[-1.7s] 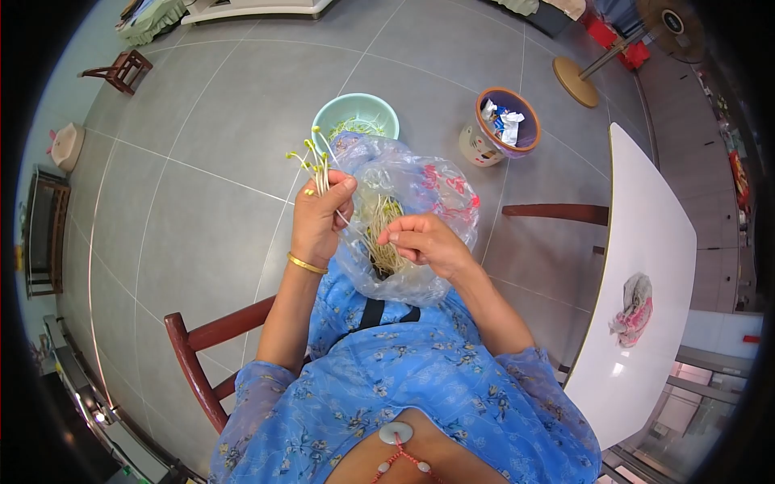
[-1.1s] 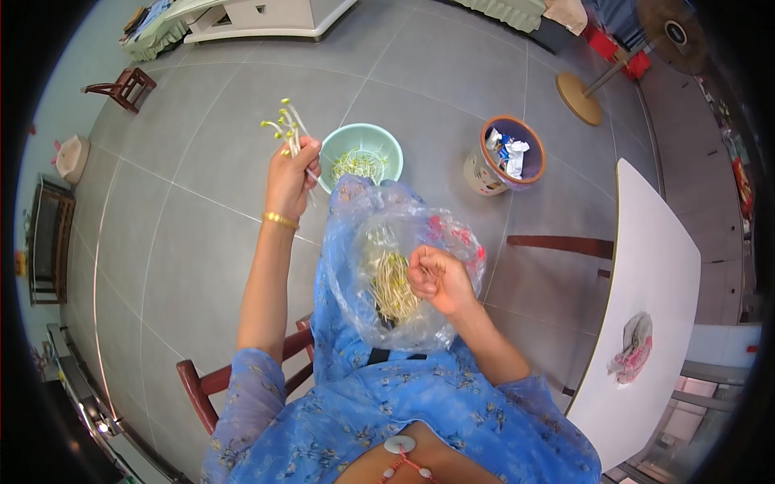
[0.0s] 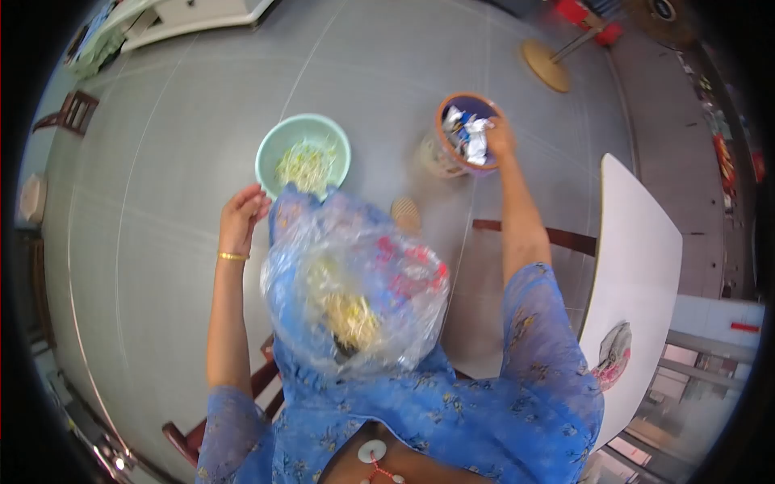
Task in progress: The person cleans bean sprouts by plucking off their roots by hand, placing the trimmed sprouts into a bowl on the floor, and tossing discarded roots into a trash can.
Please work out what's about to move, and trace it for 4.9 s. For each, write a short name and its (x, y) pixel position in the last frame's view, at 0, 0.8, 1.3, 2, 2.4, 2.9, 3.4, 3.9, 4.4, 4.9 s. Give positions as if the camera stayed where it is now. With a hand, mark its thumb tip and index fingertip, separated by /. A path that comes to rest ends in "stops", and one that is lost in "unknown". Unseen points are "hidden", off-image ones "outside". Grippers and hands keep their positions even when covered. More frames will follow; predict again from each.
bunch of bean sprouts: hidden hidden (350, 318) (269, 321) (271, 310) (305, 323) (314, 327) (302, 339) (295, 321) (307, 319)
left hand: (259, 198)/(260, 187) (331, 326)/(336, 309) (335, 327)/(340, 305) (269, 320)/(274, 313) (278, 316)/(284, 312) (319, 334)/(317, 326) (331, 342)/(334, 334) (317, 350)/(326, 338) (312, 331)/(312, 325) (324, 334)/(325, 310)
right hand: (493, 123)/(490, 119) (366, 313)/(376, 312) (373, 341)/(374, 339) (350, 333)/(342, 328) (348, 305)/(349, 302) (353, 327)/(356, 327) (362, 343)/(362, 341) (366, 312)/(356, 310) (327, 294)/(337, 296) (332, 275)/(339, 276)

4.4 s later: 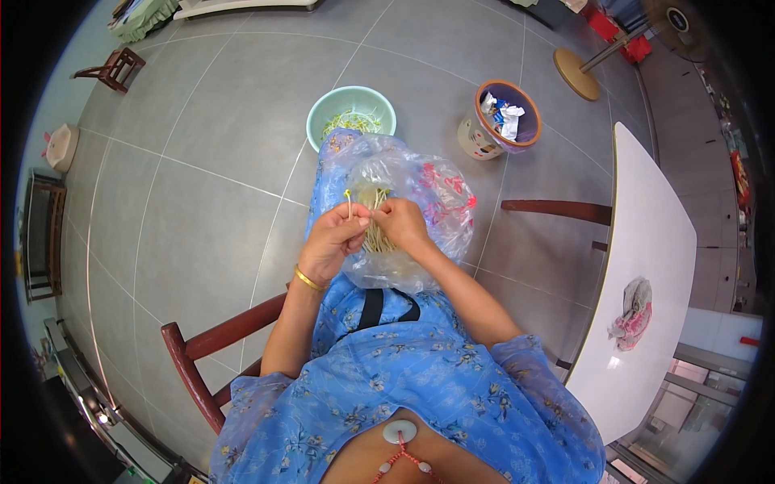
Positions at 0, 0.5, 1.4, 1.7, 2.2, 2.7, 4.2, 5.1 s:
bunch of bean sprouts: (350, 208) (359, 213) (333, 188) (334, 187) (316, 194) (359, 211) (341, 193) (351, 217)
left hand: (365, 218)/(365, 216) (374, 226)/(376, 210) (351, 195)/(356, 196) (352, 198)/(358, 199) (335, 199)/(343, 200) (368, 207)/(378, 209) (359, 203)/(363, 207) (363, 218)/(368, 223)
right hand: (374, 212)/(382, 218) (381, 196)/(386, 201) (380, 237)/(372, 242) (384, 240)/(379, 242) (392, 235)/(391, 237) (385, 212)/(379, 217) (387, 236)/(381, 240) (399, 239)/(403, 241)

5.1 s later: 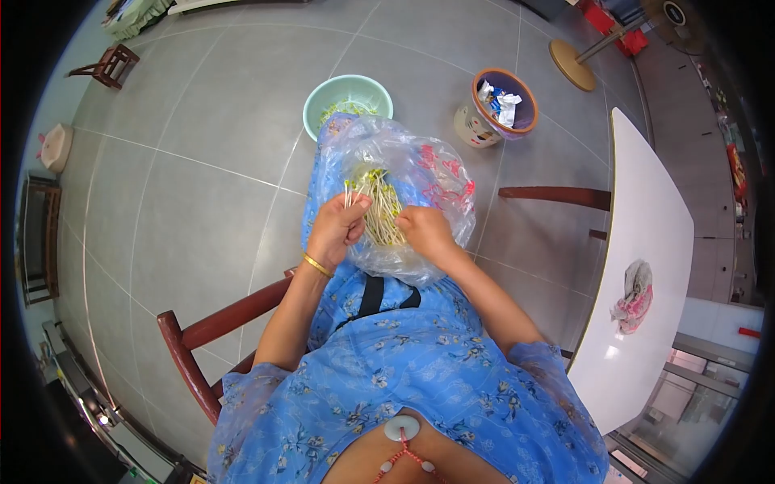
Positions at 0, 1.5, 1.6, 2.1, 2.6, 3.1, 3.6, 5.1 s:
bunch of bean sprouts: (351, 197) (332, 215) (328, 213) (341, 195) (329, 198) (338, 187) (357, 180) (302, 195)
left hand: (364, 198)/(369, 204) (350, 218)/(363, 211) (350, 213)/(362, 209) (363, 194)/(361, 192) (330, 179)/(341, 188) (363, 191)/(373, 192) (381, 189)/(388, 195) (325, 196)/(330, 191)
right hand: (400, 221)/(403, 223) (382, 207)/(376, 202) (388, 213)/(386, 219) (377, 227)/(386, 240) (381, 184)/(387, 186) (413, 204)/(417, 207) (398, 208)/(391, 212) (420, 206)/(415, 213)

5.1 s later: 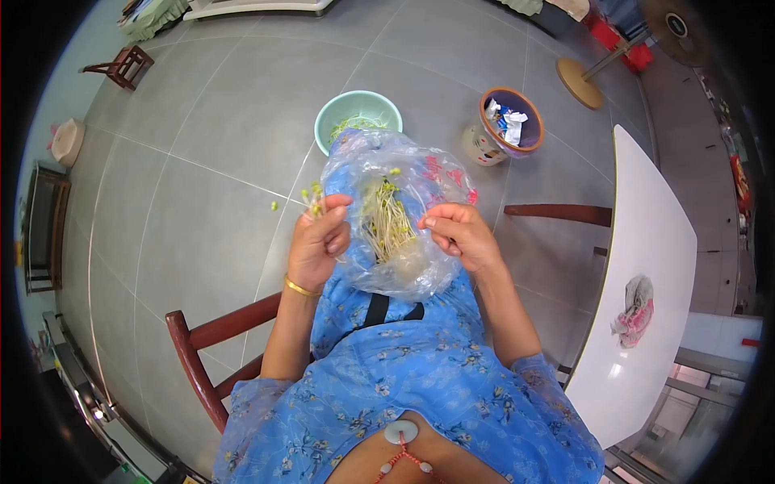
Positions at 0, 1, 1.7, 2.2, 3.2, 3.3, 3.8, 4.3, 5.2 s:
bunch of bean sprouts: (315, 206) (298, 128) hidden hidden hidden hidden hidden hidden hidden
bunch of bean sprouts: hidden hidden hidden hidden (413, 174) (400, 172) (355, 161) (306, 166) (404, 178)
left hand: (336, 208)/(341, 203) (293, 122)/(312, 126) (356, 106)/(343, 105) (340, 122)/(340, 113) (416, 178)/(421, 179) (401, 169)/(407, 169) (360, 164)/(374, 165) (298, 163)/(312, 161) (411, 181)/(409, 182)
right hand: (426, 220)/(421, 228) (532, 73)/(526, 72) (491, 128)/(492, 127) (412, 185)/(411, 187) (431, 174)/(422, 175) (422, 191)/(410, 196) (422, 195)/(410, 198) (383, 209)/(393, 213) (415, 205)/(417, 211)

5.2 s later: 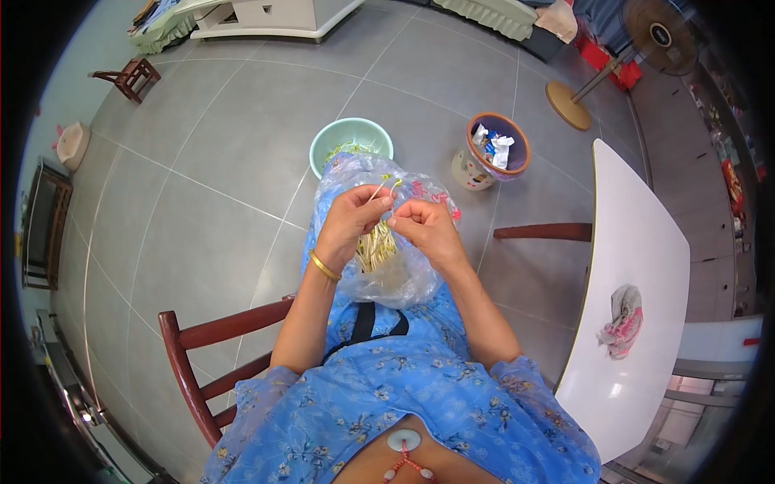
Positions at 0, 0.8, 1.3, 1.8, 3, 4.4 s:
bunch of bean sprouts: (383, 194) (318, 178) (355, 203) (358, 206) (370, 215) (361, 206)
left hand: (389, 197)/(388, 198) (317, 166)/(322, 170) (371, 209)/(371, 205) (374, 212)/(370, 215) (386, 227)/(388, 228) (367, 207)/(374, 214)
right hand: (392, 219)/(395, 224) (413, 211)/(408, 209) (371, 227)/(374, 227) (402, 230)/(402, 233) (405, 230)/(404, 232) (455, 202)/(450, 205)

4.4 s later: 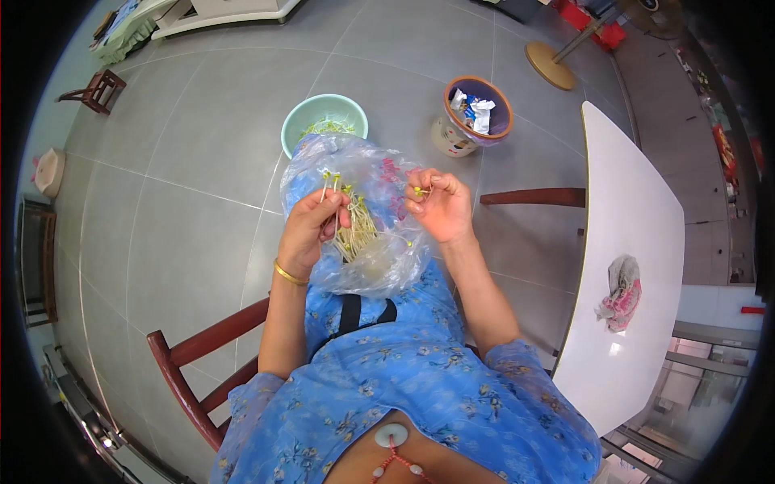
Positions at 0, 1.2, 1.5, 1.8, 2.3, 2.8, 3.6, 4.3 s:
bunch of bean sprouts: (331, 195) (355, 196) (352, 191) (332, 148) (283, 71) (323, 79) (313, 81) hidden
left hand: (337, 195)/(346, 202) (376, 207)/(371, 213) (372, 202)/(366, 211) (347, 163)/(347, 170) (293, 71)/(296, 75) (336, 80)/(336, 83) (326, 83)/(325, 85) (316, 103)/(315, 106)
right hand: (434, 179)/(429, 184) (382, 211)/(381, 211) (378, 207)/(382, 205) (420, 140)/(420, 144) (483, 95)/(484, 86) (358, 91)/(360, 86) (375, 87)/(372, 91) (482, 92)/(485, 89)

